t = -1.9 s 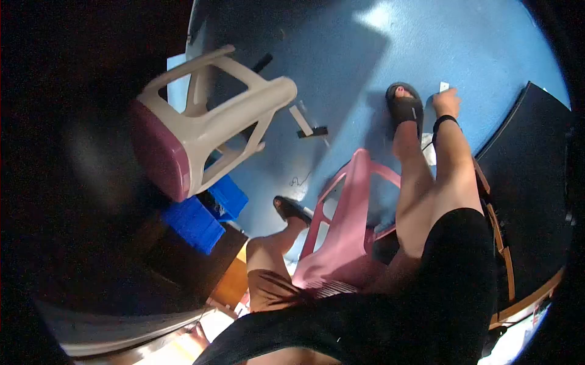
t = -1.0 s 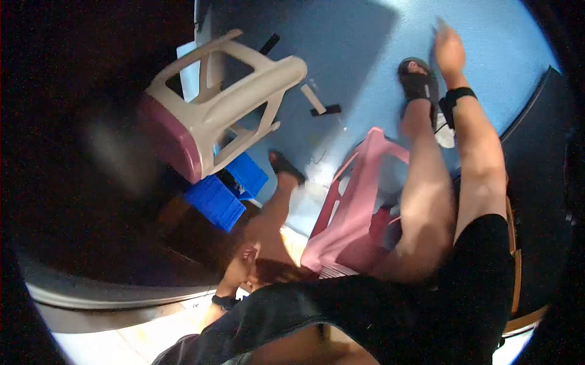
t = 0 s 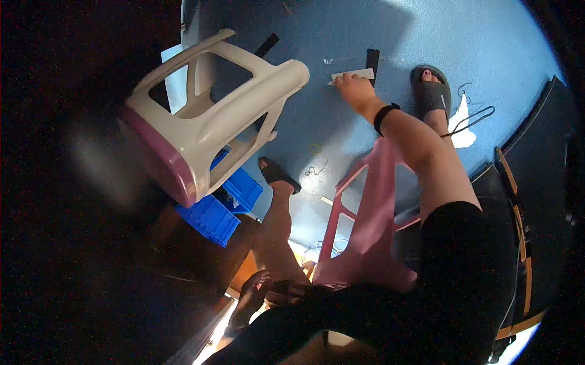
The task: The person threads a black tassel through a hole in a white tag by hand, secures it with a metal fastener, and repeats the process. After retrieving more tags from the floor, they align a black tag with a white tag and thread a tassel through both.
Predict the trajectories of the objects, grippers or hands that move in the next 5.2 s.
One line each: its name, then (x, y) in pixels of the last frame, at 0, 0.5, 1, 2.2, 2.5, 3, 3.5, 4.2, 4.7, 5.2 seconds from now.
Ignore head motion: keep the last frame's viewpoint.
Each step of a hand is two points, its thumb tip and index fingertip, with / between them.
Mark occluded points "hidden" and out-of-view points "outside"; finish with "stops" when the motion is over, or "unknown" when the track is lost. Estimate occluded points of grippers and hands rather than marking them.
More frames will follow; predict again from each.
white paper tag: (344, 78) (339, 73) (356, 94) (279, 37) (378, 60) (403, 60) (373, 120) (295, 243) outside (272, 357)
white paper tag: (360, 75) (360, 75) (360, 75) (275, 45) (369, 72) (371, 86) (380, 97) (300, 245) (280, 364) (293, 344)
black paper tag: (266, 47) (266, 47) (266, 47) (265, 44) (356, 55) (371, 60) (356, 120) (313, 241) (299, 342) hidden
black paper tag: (372, 67) (372, 67) (372, 67) (372, 67) (372, 67) (372, 67) (386, 93) (314, 247) (294, 364) hidden
left hand: (271, 280)/(271, 273) (270, 278)/(269, 270) (266, 279)/(268, 272) (273, 285)/(273, 276) (277, 282)/(278, 275) (276, 284)/(278, 276) (280, 282)/(279, 273) (302, 291)/(306, 281) (291, 364)/(290, 353) (258, 316)/(262, 309)
right hand: (348, 89)/(343, 81) (346, 74)/(344, 70) (345, 96)/(345, 87) (287, 46)/(290, 40) (382, 71)/(383, 67) (379, 79)/(368, 71) (385, 82)/(384, 78) (327, 245)/(313, 243) outside outside/(274, 362)

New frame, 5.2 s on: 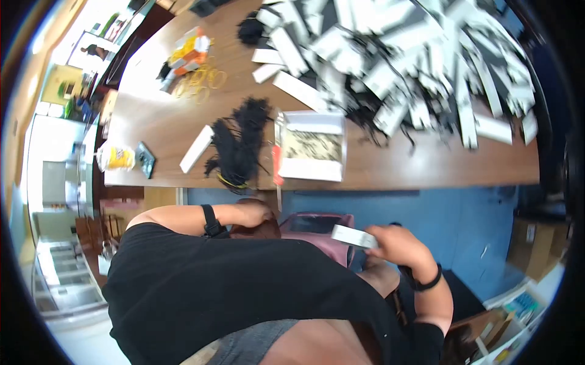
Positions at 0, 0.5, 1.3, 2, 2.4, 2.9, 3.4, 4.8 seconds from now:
white paper tag: (354, 236) (427, 209) (197, 244) (213, 191) (416, 125) (370, 196) (216, 236) (244, 223)
white paper tag: (355, 239) (427, 213) (225, 274) (227, 220) (415, 130) (359, 176) (216, 239) (244, 223)
black paper tag: hidden hidden (189, 238) (188, 202) (163, 154) (153, 175) (198, 218) (264, 228)
black paper tag: hidden hidden (200, 226) (199, 198) (169, 148) (159, 167) (205, 210) (277, 223)
left hand: (268, 220)/(269, 218) (210, 216)/(207, 206) (191, 255)/(205, 224) (173, 192)/(185, 186) (163, 153)/(165, 143) (156, 177)/(152, 162) (212, 237)/(218, 219) (253, 232)/(251, 228)
right hand: (371, 251)/(368, 235) (430, 241)/(437, 209) (203, 261)/(207, 248) (213, 205)/(210, 196) (391, 136)/(410, 128) (343, 194)/(346, 178) (215, 254)/(222, 253) (265, 226)/(260, 217)

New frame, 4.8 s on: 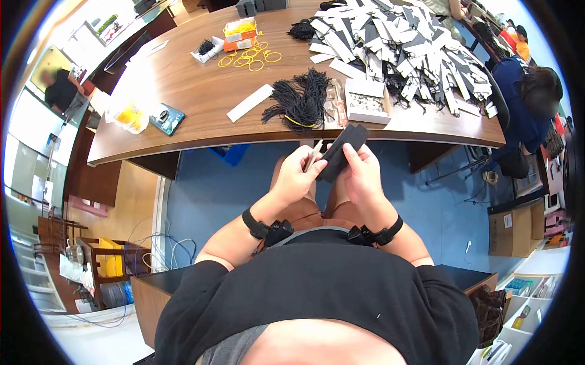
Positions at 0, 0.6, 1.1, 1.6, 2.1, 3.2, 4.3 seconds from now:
white paper tag: (314, 156) (311, 154) (302, 147) (319, 143) (320, 145) (327, 137) (336, 138)
white paper tag: (314, 156) (311, 154) (304, 152) (319, 143) (320, 145) (327, 137) (336, 138)
black paper tag: (341, 152) (349, 154) (345, 145) (343, 158) (346, 173) (346, 166) (349, 160)
black paper tag: (346, 153) (363, 163) (370, 165) (345, 160) (347, 175) (346, 166) (349, 160)
left hand: (324, 163)/(319, 161) (322, 165)/(318, 163) (316, 141)/(317, 140) (331, 150)/(331, 150) (332, 152)/(332, 156) (340, 148)/(340, 145) (341, 144)/(345, 142)
right hand: (347, 145)/(340, 139) (357, 148)/(359, 148) (363, 154)/(362, 155) (352, 164)/(347, 144) (343, 170)/(346, 152) (347, 162)/(339, 167) (350, 156)/(343, 161)

